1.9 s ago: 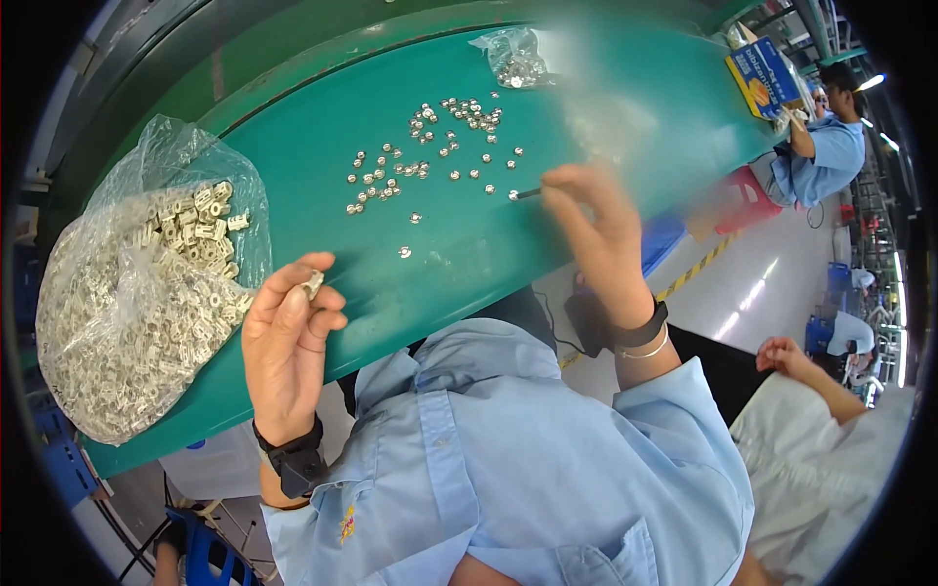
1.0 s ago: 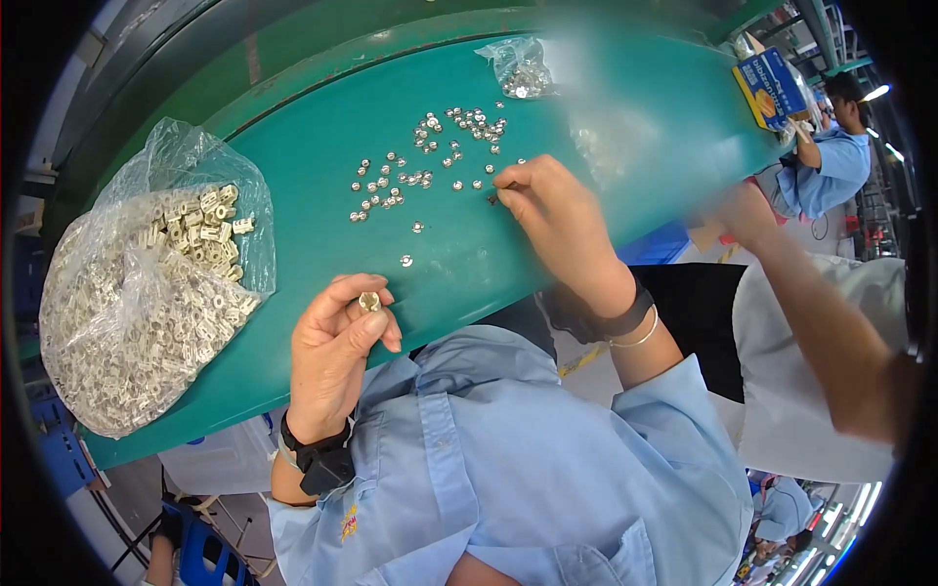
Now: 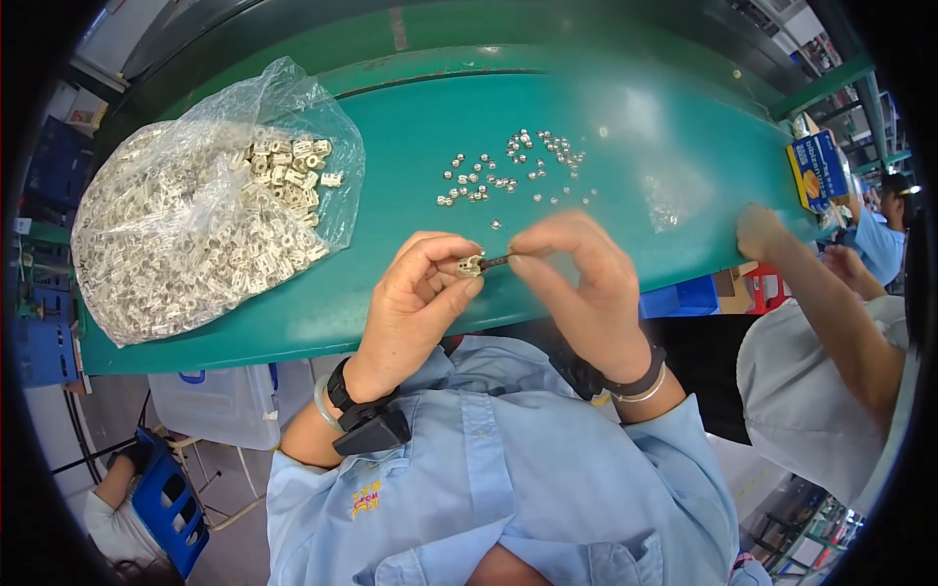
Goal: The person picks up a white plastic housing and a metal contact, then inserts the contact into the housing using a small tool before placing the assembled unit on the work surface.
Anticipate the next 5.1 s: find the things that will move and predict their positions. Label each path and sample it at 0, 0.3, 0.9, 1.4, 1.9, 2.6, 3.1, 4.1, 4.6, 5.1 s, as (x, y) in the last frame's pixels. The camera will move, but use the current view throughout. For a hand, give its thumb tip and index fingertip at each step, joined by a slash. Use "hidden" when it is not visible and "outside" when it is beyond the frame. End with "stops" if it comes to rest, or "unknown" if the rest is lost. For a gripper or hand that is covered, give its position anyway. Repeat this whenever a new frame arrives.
thin black insertion tool: (498, 261) (491, 263) (482, 263) (495, 253) (536, 263) (521, 262) (546, 262) (587, 228) (603, 237) (508, 263)
white plastic housing: (471, 267) (469, 266) (469, 268) (454, 254) (434, 33) (464, 16) stops
white plastic housing: hidden hidden hidden hidden hidden hidden hidden (447, 263) (468, 264) (478, 269)
small round metal contact: (481, 265) (476, 266) (472, 268) (456, 254) (434, 33) hidden hidden hidden hidden hidden
small round metal contact: hidden hidden hidden hidden (586, 225) (586, 225) (586, 225) (583, 229) (549, 244) (494, 267)
left hand: (478, 286)/(474, 248) (474, 286)/(474, 250) (471, 286)/(472, 251) (459, 272)/(458, 238) (437, 44)/(433, 30) (420, 23)/(423, 14) (320, 185)/(328, 171) (454, 281)/(448, 248) (474, 287)/(472, 244) (480, 290)/(486, 252)
right hand: (518, 266)/(521, 241) (505, 269)/(510, 247) (494, 268)/(493, 252) (516, 264)/(518, 250) (528, 274)/(532, 260) (533, 273)/(538, 257) (572, 268)/(575, 255) (597, 230)/(600, 219) (605, 238)/(606, 221) (527, 262)/(528, 242)

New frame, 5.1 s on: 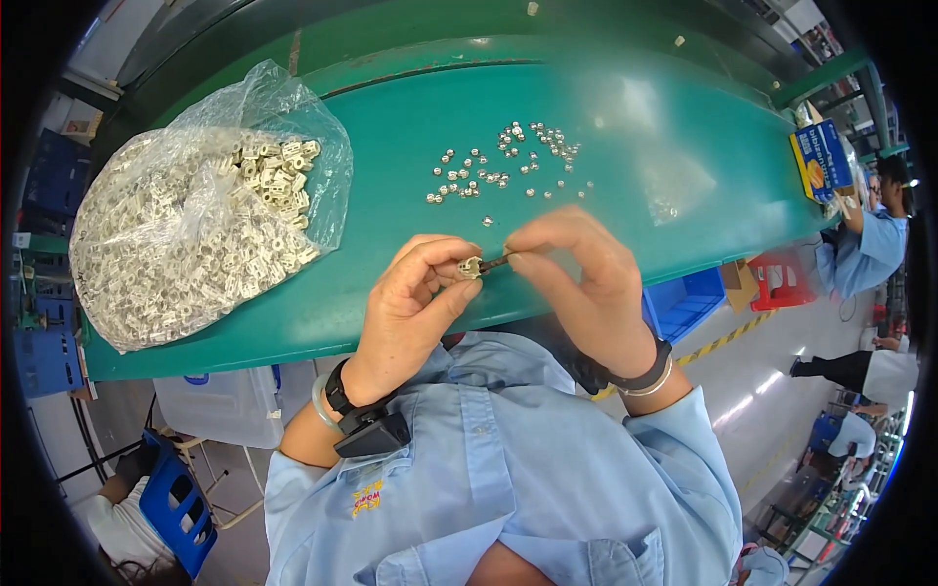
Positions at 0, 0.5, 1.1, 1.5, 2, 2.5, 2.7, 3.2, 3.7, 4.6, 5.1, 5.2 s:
thin black insertion tool: (497, 262) (488, 264) (490, 267) (498, 266) (552, 246) (576, 239) (562, 242) (581, 256) (586, 248) (561, 248) (554, 259) (536, 266)
white plastic housing: (469, 268) (474, 270) (467, 271) (469, 270) (448, 265) (469, 274) (488, 266) (529, 251) (524, 248) (474, 270) (480, 259) (487, 258)
small round metal contact: (482, 267) (477, 269) (509, 258) (526, 253) (542, 248) hidden hidden hidden (556, 249) (556, 249) (542, 261) (523, 270)
left hand: (472, 289)/(477, 250) (474, 291)/(477, 251) (467, 290)/(468, 252) (469, 288)/(472, 251) (452, 284)/(452, 249) (470, 291)/(479, 251) (509, 282)/(545, 251) (524, 269)/(561, 249) (516, 272)/(549, 244) (473, 285)/(482, 254) (481, 280)/(483, 244) (486, 279)/(487, 241)
right hand: (517, 261)/(517, 241) (503, 272)/(501, 255) (509, 278)/(506, 260) (522, 271)/(521, 255) (569, 247)/(567, 235) (588, 241)/(587, 228) (581, 243)/(579, 230) (599, 256)/(599, 243) (604, 251)/(605, 237) (575, 250)/(576, 237) (577, 260)/(572, 236) (564, 266)/(565, 238)

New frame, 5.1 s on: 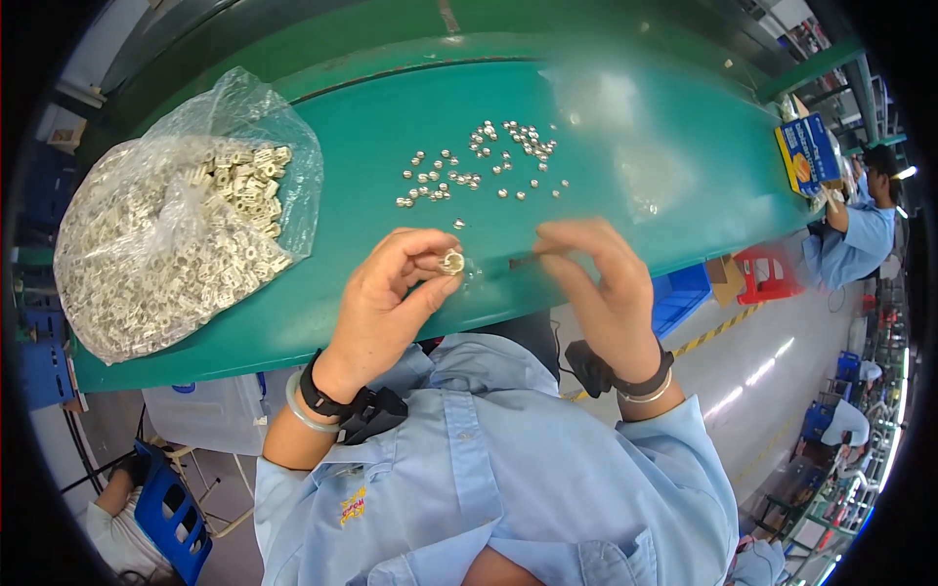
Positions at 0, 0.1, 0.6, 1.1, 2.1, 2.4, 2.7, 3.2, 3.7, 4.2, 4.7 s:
thin black insertion tool: (525, 261) (504, 270) (467, 261) (456, 263) (503, 243) (498, 262) (495, 266) (498, 252) (497, 247) (514, 244) (570, 198)
white plastic housing: (451, 262) (458, 261) (452, 264) (454, 266) (393, 136) (403, 10) (414, 23) (448, 1) stops
white plastic housing: hidden hidden hidden hidden hidden hidden hidden hidden hidden (338, 239) (424, 276)
small round metal contact: (513, 264) (491, 274) (453, 267) (452, 267) (395, 136) (403, 11) hidden hidden hidden hidden hidden
left hand: (451, 284)/(453, 247) (456, 283)/(456, 244) (453, 285)/(451, 248) (453, 286)/(451, 252) (390, 158)/(386, 128) (406, 18)/(403, 6) (413, 30)/(412, 14) (287, 98)/(292, 84) (270, 176)/(273, 162) (329, 260)/(337, 223) (432, 296)/(426, 260)
right hand: (549, 261)/(543, 237) (534, 269)/(533, 240) (489, 264)/(479, 244) (475, 270)/(463, 251) (522, 248)/(527, 229) (492, 266)/(490, 252) (488, 274)/(486, 257) (503, 257)/(505, 242) (512, 247)/(508, 234) (524, 240)/(522, 224) (588, 202)/(588, 182)

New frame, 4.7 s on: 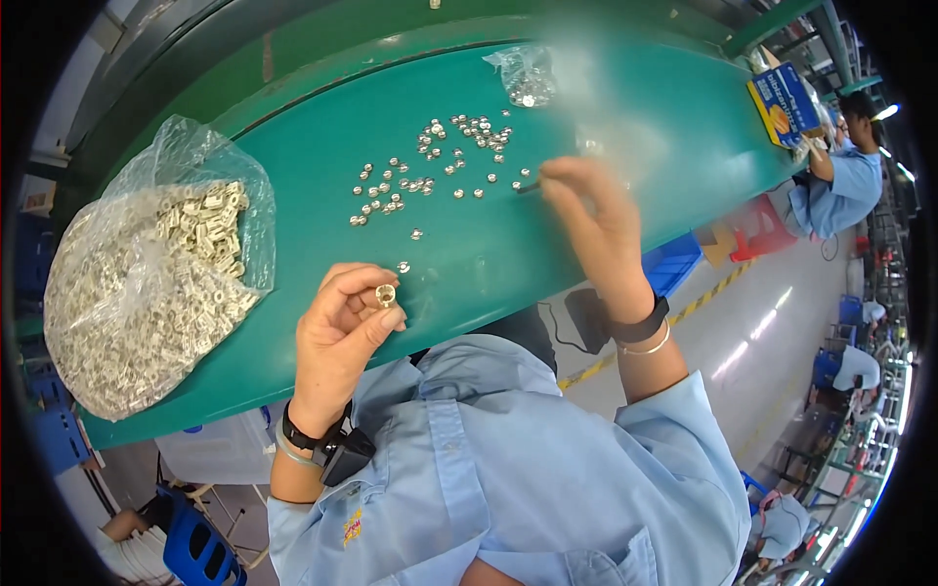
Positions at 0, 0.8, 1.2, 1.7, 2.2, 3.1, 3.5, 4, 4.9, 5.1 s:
thin black insertion tool: (529, 188) (518, 181) (517, 187) (419, 289) (404, 285) (406, 292) (459, 254) (469, 265) (516, 227) (555, 197)
white plastic housing: (385, 296) (383, 300) (383, 293) (406, 287) (405, 287) (397, 285) (294, 79) (360, 19) (395, 4) (395, 4)
small round metal contact: (516, 185) (513, 185) (508, 193) (403, 298) (401, 288) (400, 284) (306, 90) hidden hidden hidden
left hand: (396, 315)/(386, 279) (394, 320)/(391, 288) (394, 310)/(386, 277) (414, 306)/(403, 270) (416, 305)/(401, 270) (408, 302)/(392, 268) (313, 108)/(305, 87) (358, 34)/(355, 21) (225, 198)/(222, 189) (213, 231)/(218, 214)
right hand: (550, 189)/(547, 167) (533, 179)/(529, 165) (534, 187)/(528, 166) (449, 284)/(436, 266) (427, 283)/(414, 267) (430, 298)/(416, 285) (480, 256)/(478, 240) (464, 276)/(461, 258) (523, 226)/(520, 210) (561, 200)/(558, 182)

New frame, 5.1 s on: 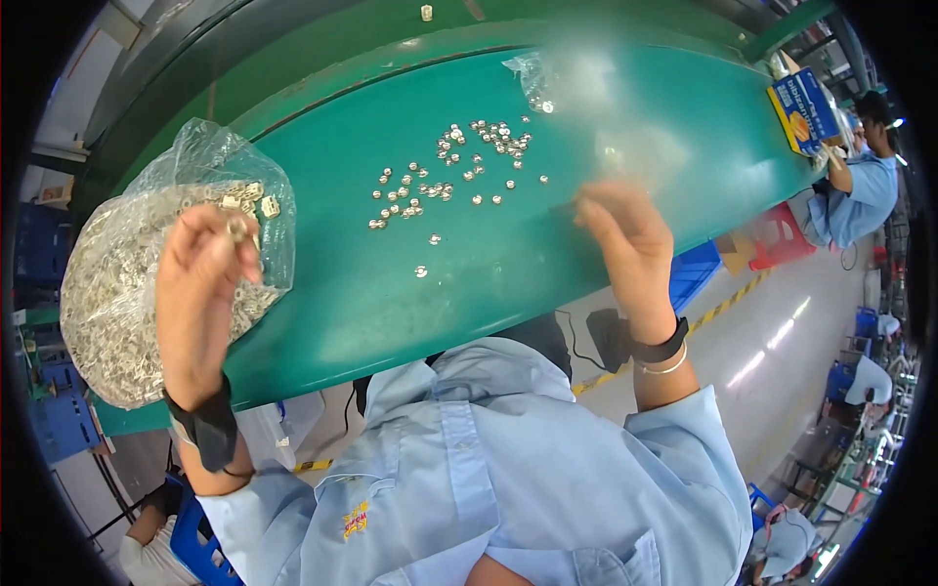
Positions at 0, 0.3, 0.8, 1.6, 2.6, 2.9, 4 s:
thin black insertion tool: (575, 208) (511, 197) (502, 199) (473, 262) (420, 284) (420, 287) (417, 292)
white plastic housing: (236, 229) (349, 302) (381, 309) (416, 290) (418, 287) (419, 286) hidden
small round metal contact: (497, 199) (497, 199) (499, 201) (464, 267) (420, 286) stops
left hand: (235, 236)/(240, 219) (334, 313)/(345, 284) (372, 318)/(381, 289) (419, 310)/(418, 275) unknown
right hand: (580, 211)/(578, 193) (531, 194)/(527, 178) (516, 198)/(512, 183) (501, 253)/(499, 228) (440, 290)/(431, 272) (440, 291)/(434, 272) (436, 298)/(432, 283)

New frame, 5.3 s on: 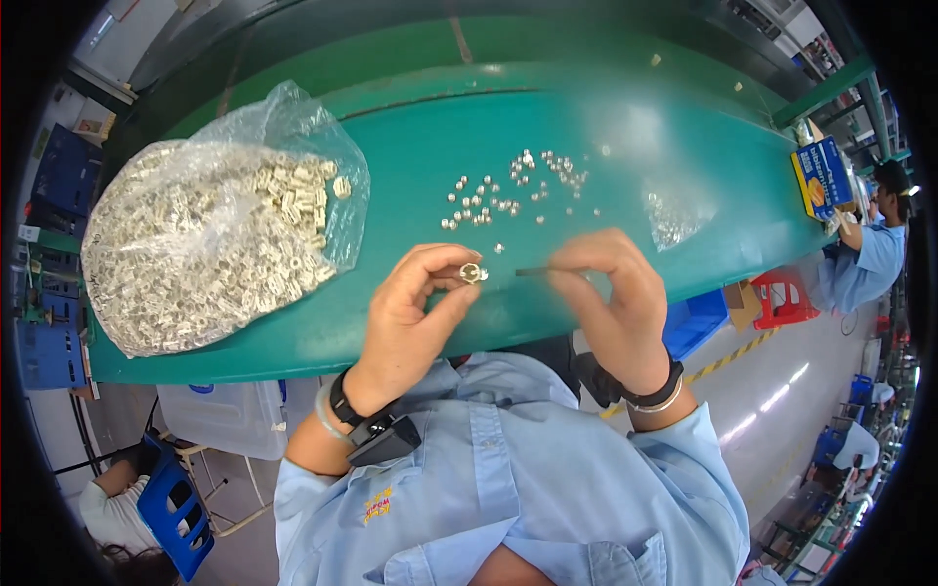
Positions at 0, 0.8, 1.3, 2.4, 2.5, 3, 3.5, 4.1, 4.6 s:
thin black insertion tool: (536, 271) (544, 280) (550, 279) (550, 220) (549, 222) (546, 220) (548, 231) (533, 281) (498, 290)
white plastic housing: (471, 272) (444, 46) (474, 37) (474, 37) (474, 37) (474, 37) (474, 37) (474, 37) hidden
white plastic housing: hidden hidden hidden (447, 293) (448, 294) (453, 289) (457, 283) (475, 288) (481, 290)
small round metal contact: (539, 220) (539, 220) (539, 220) (540, 224) (542, 225) (542, 224) (541, 234) (514, 286) (487, 290)
left hand: (471, 286)/(470, 251) (442, 51)/(439, 40) (351, 156)/(355, 143) (427, 295)/(443, 261) (431, 298)/(447, 266) (441, 300)/(453, 270) (460, 296)/(455, 263) (483, 309)/(476, 270) (484, 310)/(482, 275)
right hand: (549, 279)/(555, 264) (537, 293)/(543, 279) (555, 274)/(561, 267) (568, 220)/(566, 206) (564, 221)/(564, 208) (559, 221)/(557, 209) (567, 234)/(560, 214) (552, 286)/(550, 260) (517, 295)/(507, 275)

